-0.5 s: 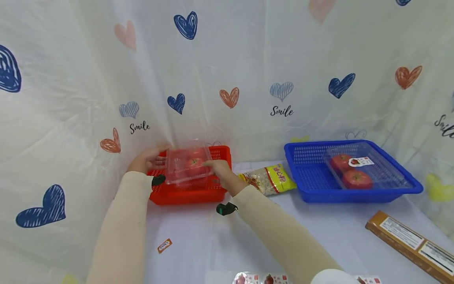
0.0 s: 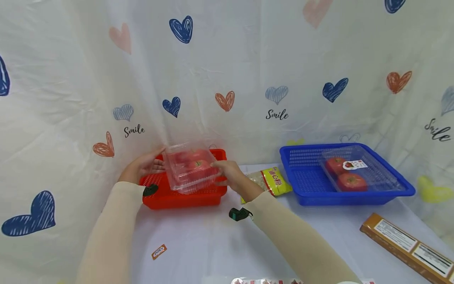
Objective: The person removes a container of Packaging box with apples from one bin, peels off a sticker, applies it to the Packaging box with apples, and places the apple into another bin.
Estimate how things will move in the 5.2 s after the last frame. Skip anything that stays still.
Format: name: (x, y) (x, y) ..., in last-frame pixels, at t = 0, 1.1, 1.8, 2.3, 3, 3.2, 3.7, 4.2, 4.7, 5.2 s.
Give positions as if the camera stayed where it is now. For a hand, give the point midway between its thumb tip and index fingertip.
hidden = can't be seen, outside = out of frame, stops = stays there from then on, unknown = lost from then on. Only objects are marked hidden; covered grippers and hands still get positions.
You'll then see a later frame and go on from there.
clear plastic box with two apples: (192, 167) (203, 188) (227, 209) (240, 227) (252, 240) (258, 242) (260, 234) (262, 230) (263, 228) (263, 226)
left hand: (171, 152) (173, 174) (193, 201) (202, 217) (212, 243) (220, 246) (226, 242) (232, 238) (234, 234) (235, 234)
right hand: (218, 165) (239, 175) (268, 188) (281, 206) (293, 211) (295, 210) (296, 208) (297, 203) stops

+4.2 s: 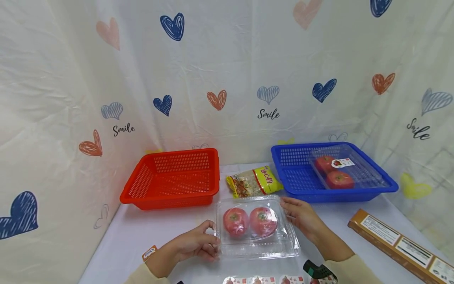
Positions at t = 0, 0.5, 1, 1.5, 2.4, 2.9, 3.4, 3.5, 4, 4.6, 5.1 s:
white apple label sticker: (236, 280) (236, 280) (236, 280) (236, 280) (236, 280) (236, 280) (236, 280) (236, 280) outside (250, 274) (247, 277)
left hand: (225, 237) (226, 232) (228, 233) (228, 232) (227, 234) (224, 246) outside outside outside (240, 265) (243, 261)
right hand: (288, 201) (288, 199) (286, 201) (286, 201) (287, 200) (287, 204) (277, 222) (275, 224) (263, 243) (251, 266) (245, 276)

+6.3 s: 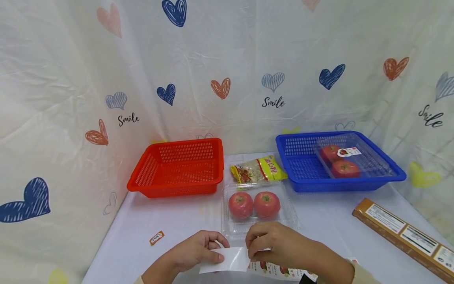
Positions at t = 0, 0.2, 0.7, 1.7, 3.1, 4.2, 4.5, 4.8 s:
white apple label sticker: (251, 262) (253, 262) (255, 256) (257, 235) (254, 201) stops
left hand: (232, 255) (230, 256) (226, 263) (232, 215) stops
right hand: (256, 262) (258, 261) (261, 260) (269, 234) (262, 190) (261, 196) stops

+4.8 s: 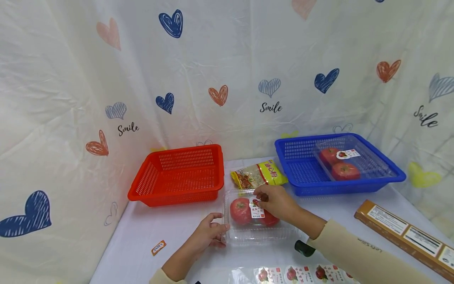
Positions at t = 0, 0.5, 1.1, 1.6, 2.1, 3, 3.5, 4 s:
right hand: (261, 201) (261, 201) (260, 207) (263, 211) (266, 220) (279, 216) (270, 206) (275, 218)

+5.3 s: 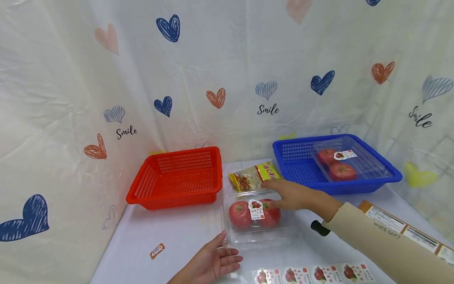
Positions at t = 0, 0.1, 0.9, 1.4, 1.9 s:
clear plastic box with two apples: (258, 219) (257, 219) (255, 223) (259, 229) (262, 229)
left hand: (234, 239) (238, 245) (235, 241) (236, 237) (239, 223)
right hand: (270, 196) (267, 196) (268, 200) (277, 212) (286, 218)

